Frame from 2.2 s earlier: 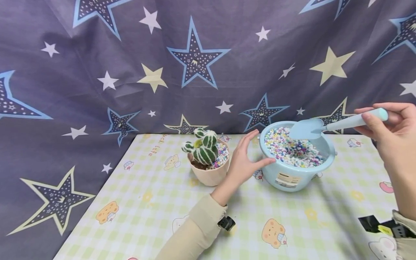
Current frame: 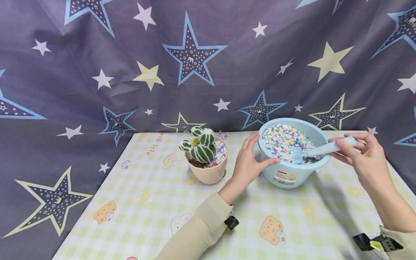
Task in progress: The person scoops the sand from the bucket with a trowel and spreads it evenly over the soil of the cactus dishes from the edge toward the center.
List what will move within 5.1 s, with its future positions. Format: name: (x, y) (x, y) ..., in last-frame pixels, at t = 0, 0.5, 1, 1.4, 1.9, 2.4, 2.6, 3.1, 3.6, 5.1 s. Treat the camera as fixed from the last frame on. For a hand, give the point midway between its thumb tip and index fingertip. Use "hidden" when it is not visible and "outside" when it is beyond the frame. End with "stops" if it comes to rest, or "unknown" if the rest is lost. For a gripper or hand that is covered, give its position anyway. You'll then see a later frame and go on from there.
light blue plastic trowel: (315, 152) (315, 155) (318, 152) (328, 149) (339, 145) (336, 144) (334, 144) (330, 143) (326, 142) (304, 140)
right hand: (332, 140) (336, 145) (342, 145) (357, 142) (370, 137) (367, 140) (366, 139) (360, 138) (355, 137) (331, 132)

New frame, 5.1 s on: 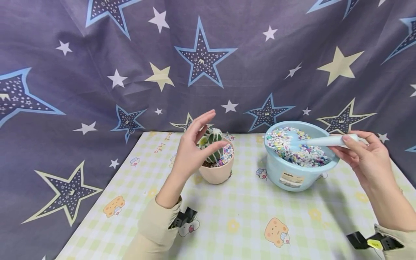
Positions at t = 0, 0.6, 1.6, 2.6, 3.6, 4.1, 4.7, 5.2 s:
light blue plastic trowel: (312, 142) (292, 138) (273, 138) (259, 145) (254, 147) (253, 147) (251, 146) (250, 145)
left hand: (215, 128) (190, 125) (183, 142) (197, 155) (198, 157) stops
right hand: (339, 135) (319, 129) (297, 127) (281, 130) (272, 131) (270, 130) (266, 128) (263, 126)

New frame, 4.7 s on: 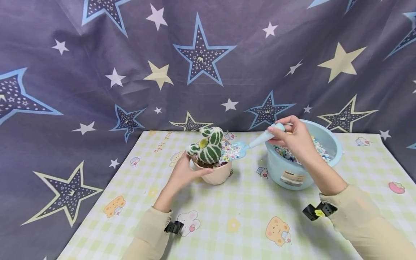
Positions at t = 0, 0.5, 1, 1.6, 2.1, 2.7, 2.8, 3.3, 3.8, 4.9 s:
light blue plastic trowel: (252, 144) (250, 144) (249, 144) (248, 143) (246, 142) (245, 142) (245, 141) (242, 141) (241, 140) (233, 139)
right hand: (267, 126) (263, 124) (262, 124) (259, 123) (255, 122) (253, 122) (253, 122) (247, 122) (244, 122) (232, 120)

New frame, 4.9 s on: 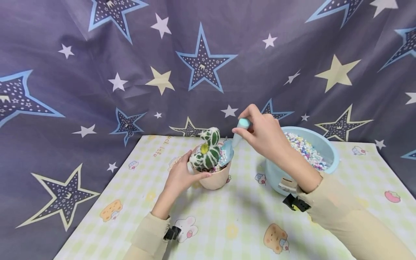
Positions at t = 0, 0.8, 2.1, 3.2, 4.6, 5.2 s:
light blue plastic trowel: (233, 144) (275, 128) (344, 142) (334, 156) (328, 156) (333, 156)
left hand: (195, 160) (186, 147) (270, 154) stops
right hand: (232, 125) (295, 112) (355, 115) (354, 141) (353, 147) (362, 148)

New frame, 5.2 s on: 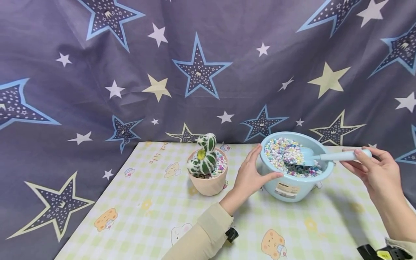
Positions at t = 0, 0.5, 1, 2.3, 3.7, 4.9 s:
light blue plastic trowel: (325, 157) (328, 156) (324, 155) (273, 145) (250, 151) (246, 151)
left hand: (265, 157) (264, 157) (260, 155) (179, 150) (190, 168) (192, 166)
right hand: (351, 149) (354, 152) (351, 149) (296, 135) (263, 135) (260, 133)

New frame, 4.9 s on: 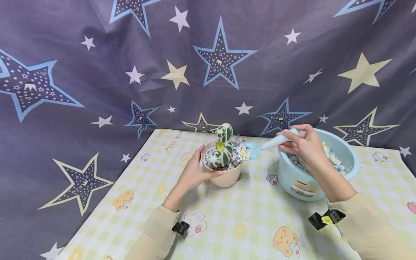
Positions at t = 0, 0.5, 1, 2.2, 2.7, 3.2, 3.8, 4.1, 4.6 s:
light blue plastic trowel: (265, 146) (263, 145) (261, 145) (258, 143) stops
right hand: (282, 128) (280, 127) (275, 126) (267, 123) stops

